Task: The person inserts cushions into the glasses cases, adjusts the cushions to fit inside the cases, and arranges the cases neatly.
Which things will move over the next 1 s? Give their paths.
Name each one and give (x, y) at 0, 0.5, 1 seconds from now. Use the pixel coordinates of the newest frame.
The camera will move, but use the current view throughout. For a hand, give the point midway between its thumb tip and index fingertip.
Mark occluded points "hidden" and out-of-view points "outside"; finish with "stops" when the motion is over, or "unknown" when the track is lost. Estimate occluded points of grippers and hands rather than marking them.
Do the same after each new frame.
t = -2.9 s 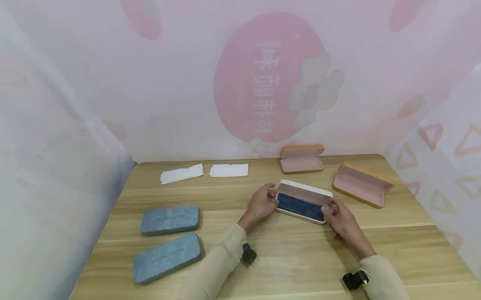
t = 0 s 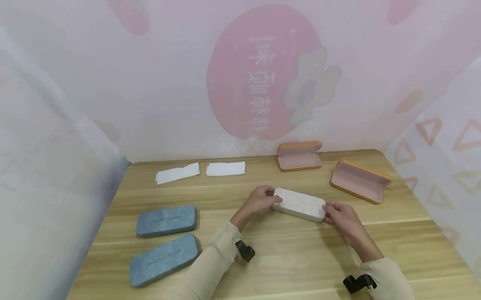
cream glasses case: (299, 204) (283, 201) (264, 199)
left hand: (269, 193) (253, 192) (237, 191)
right hand: (314, 204) (296, 200) (274, 200)

